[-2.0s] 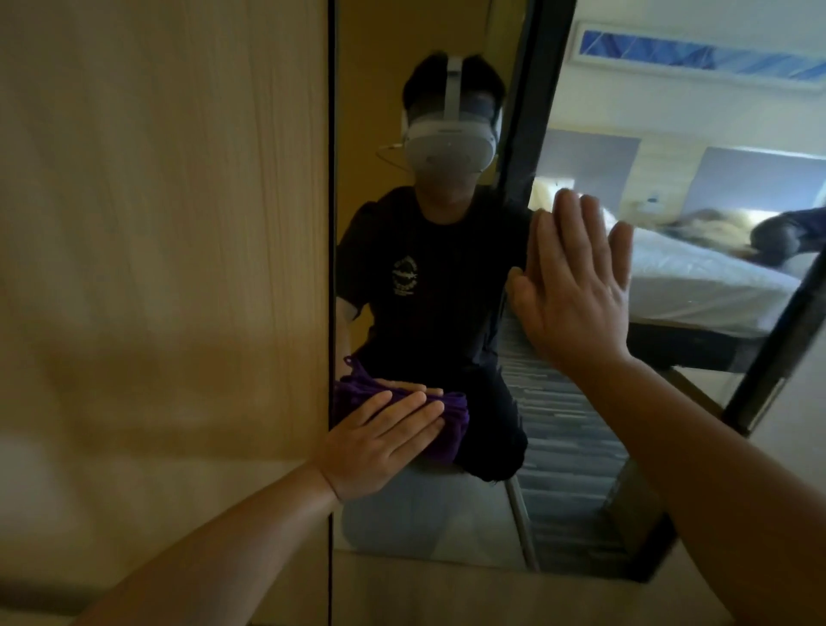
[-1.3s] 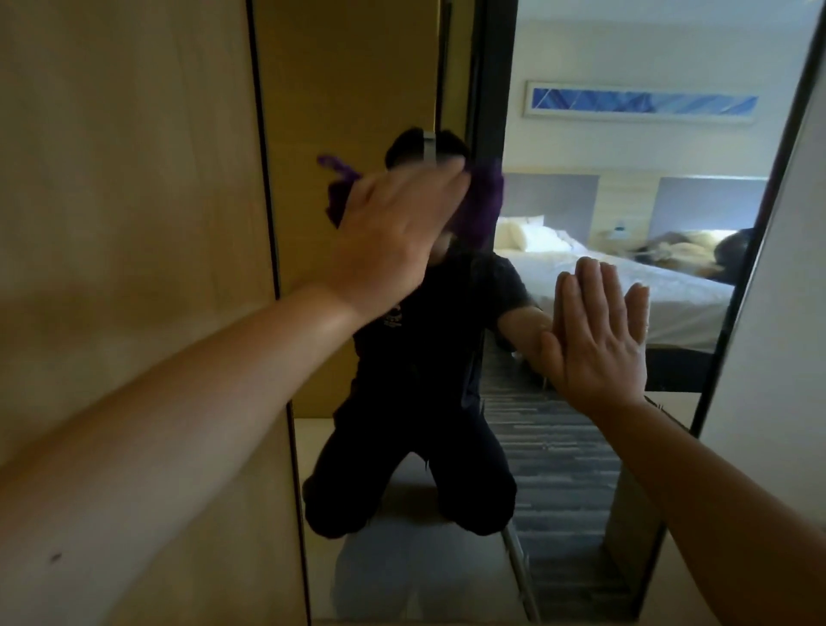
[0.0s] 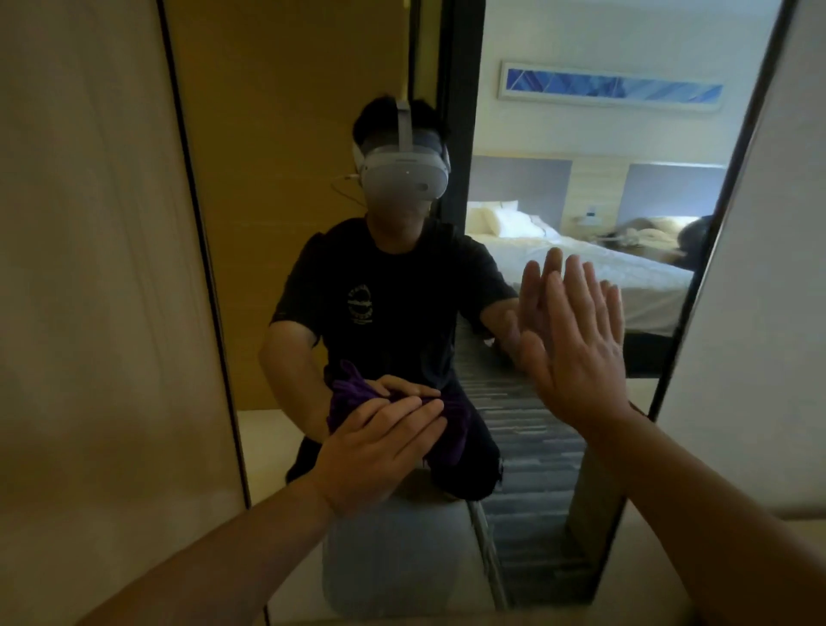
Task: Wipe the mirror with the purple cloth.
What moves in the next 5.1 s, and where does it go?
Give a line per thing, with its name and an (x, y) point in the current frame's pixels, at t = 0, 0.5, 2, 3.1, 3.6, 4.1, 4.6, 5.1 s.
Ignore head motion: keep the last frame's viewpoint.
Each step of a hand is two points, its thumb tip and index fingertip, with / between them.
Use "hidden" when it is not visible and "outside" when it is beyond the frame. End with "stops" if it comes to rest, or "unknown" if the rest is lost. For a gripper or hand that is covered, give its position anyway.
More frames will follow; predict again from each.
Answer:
purple cloth: (400, 430) (489, 150) (498, 377) (538, 433) (582, 336) (686, 150) (615, 407) (602, 447)
left hand: (411, 429)/(437, 404) (499, 178)/(514, 120) (504, 379)/(534, 347) (549, 440)/(578, 412) (598, 344)/(613, 312) (705, 173)/(730, 127) (635, 425)/(656, 391) (619, 470)/(639, 441)
right hand: (524, 327)/(549, 268) (546, 325)/(565, 271) (636, 313)/(651, 265) (657, 313)/(672, 266) (690, 320)/(719, 273) (698, 316)/(721, 273) (692, 318)/(721, 274) (700, 318)/(721, 272)

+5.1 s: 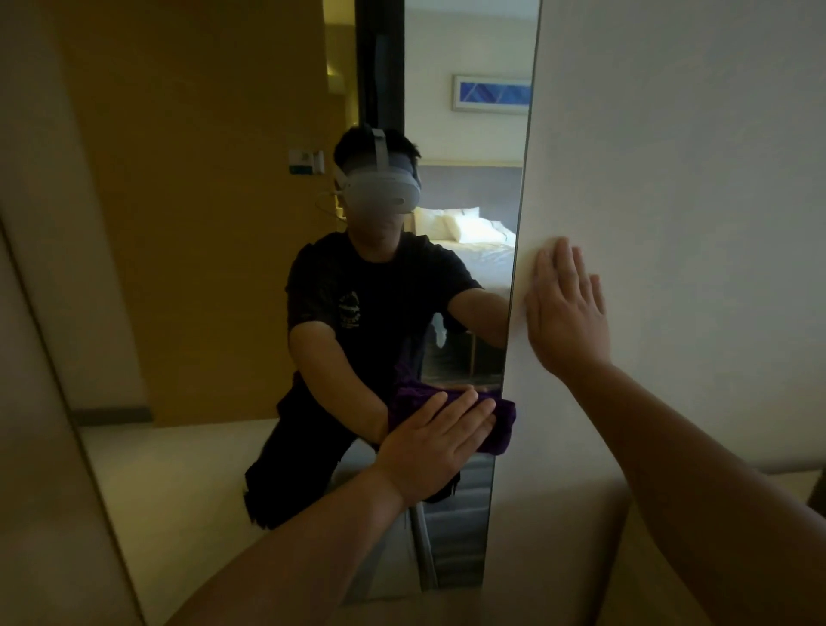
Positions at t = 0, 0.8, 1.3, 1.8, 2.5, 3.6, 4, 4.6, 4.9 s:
purple cloth: (453, 422) (194, 520) (75, 472) (148, 435) (168, 612) (254, 536) (251, 594) (318, 398) (355, 521)
left hand: (466, 443)/(488, 414) (203, 531)/(237, 484) (82, 482)/(109, 442) (172, 435)/(185, 413) (170, 619)/(207, 593) (262, 540)/(280, 518) (253, 602)/(284, 576) (334, 399)/(353, 377) (365, 529)/(385, 507)
right hand: (532, 292)/(548, 249) (324, 405)/(322, 367) (248, 454)/(246, 400) (254, 442)/(248, 396) (257, 440)/(248, 393) (343, 452)/(341, 409) (343, 453)/(341, 407) (419, 438)/(431, 391) (423, 433)/(433, 393)

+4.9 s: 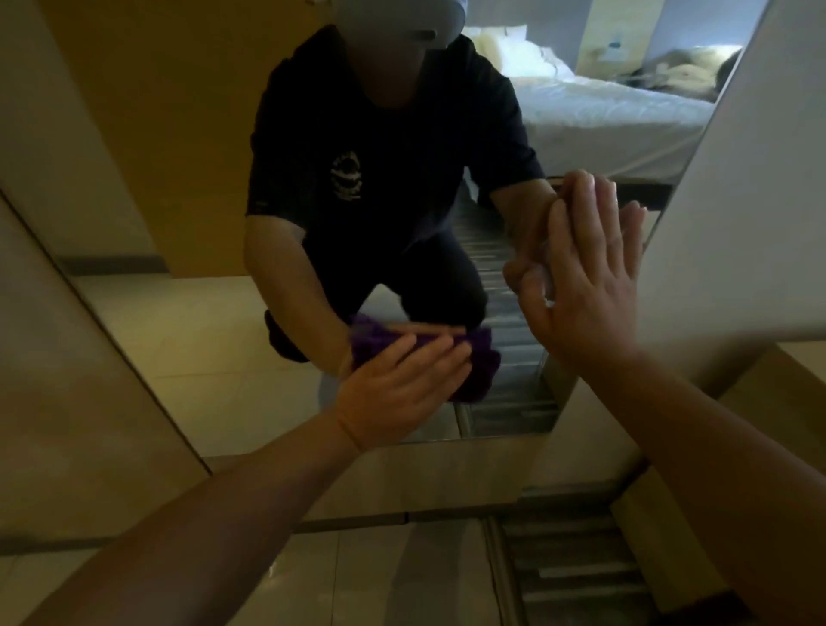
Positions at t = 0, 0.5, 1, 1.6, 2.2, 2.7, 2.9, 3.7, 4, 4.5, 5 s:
purple cloth: (425, 365) (419, 415) (518, 202) (484, 398) (598, 213) (509, 430) (504, 440) (204, 375) (240, 431) (261, 482) (231, 451)
left hand: (436, 374)/(463, 352) (426, 426)/(458, 405) (542, 216)/(573, 181) (493, 403)/(517, 387) (622, 231)/(653, 197) (513, 443)/(539, 427) (511, 455)/(533, 439) (204, 386)/(226, 348) (253, 431)/(260, 409) (250, 494)/(270, 453) (222, 457)/(199, 443)
right hand: (530, 258)/(560, 195) (572, 273)/(592, 207) (612, 298)/(615, 236) (633, 298)/(636, 239) (652, 311)/(672, 253) (644, 305)/(675, 251) (647, 309)/(677, 251) (387, 356)/(359, 310) (384, 354)/(352, 310) (382, 352)/(352, 309) (437, 353)/(417, 307)

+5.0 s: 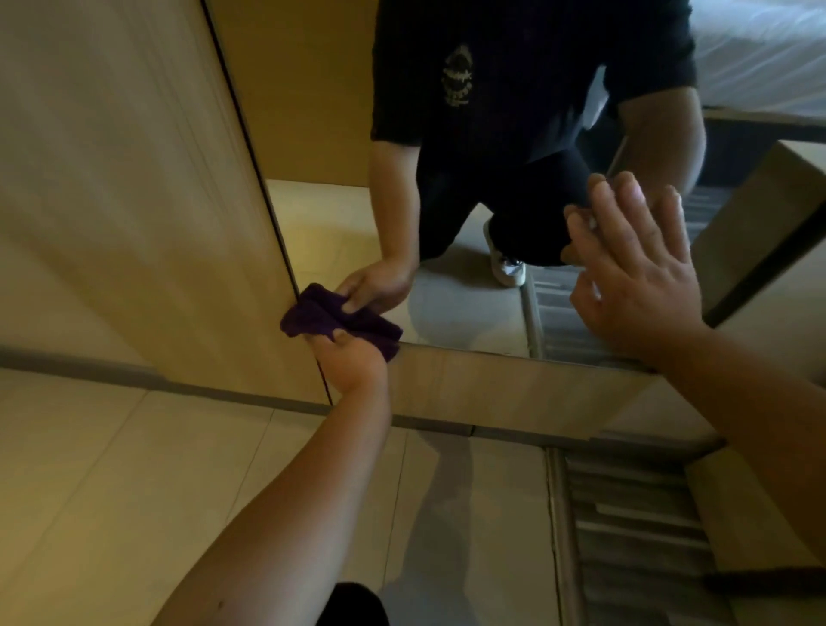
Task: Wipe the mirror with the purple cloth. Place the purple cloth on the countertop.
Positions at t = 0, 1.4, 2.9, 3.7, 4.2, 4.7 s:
purple cloth: (339, 330) (556, 369) (598, 435) hidden hidden hidden
left hand: (333, 333)/(311, 318) (549, 358)/(541, 368) (661, 401)/(635, 411) unknown
right hand: (584, 258)/(578, 201) (589, 272)/(585, 211) (656, 295)/(602, 215) unknown

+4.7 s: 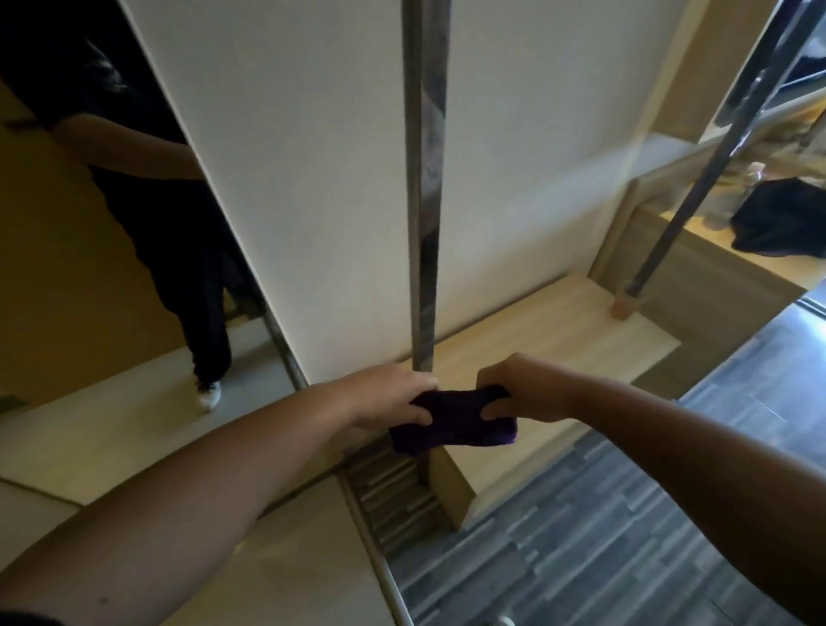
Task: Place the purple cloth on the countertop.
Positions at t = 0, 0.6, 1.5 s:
purple cloth: (454, 419) (500, 414) (485, 441)
left hand: (433, 415)/(437, 407) (473, 407)/(478, 412) (470, 472)/(468, 442)
right hand: (481, 410)/(482, 407) (523, 407)/(518, 409) (503, 476)/(501, 443)

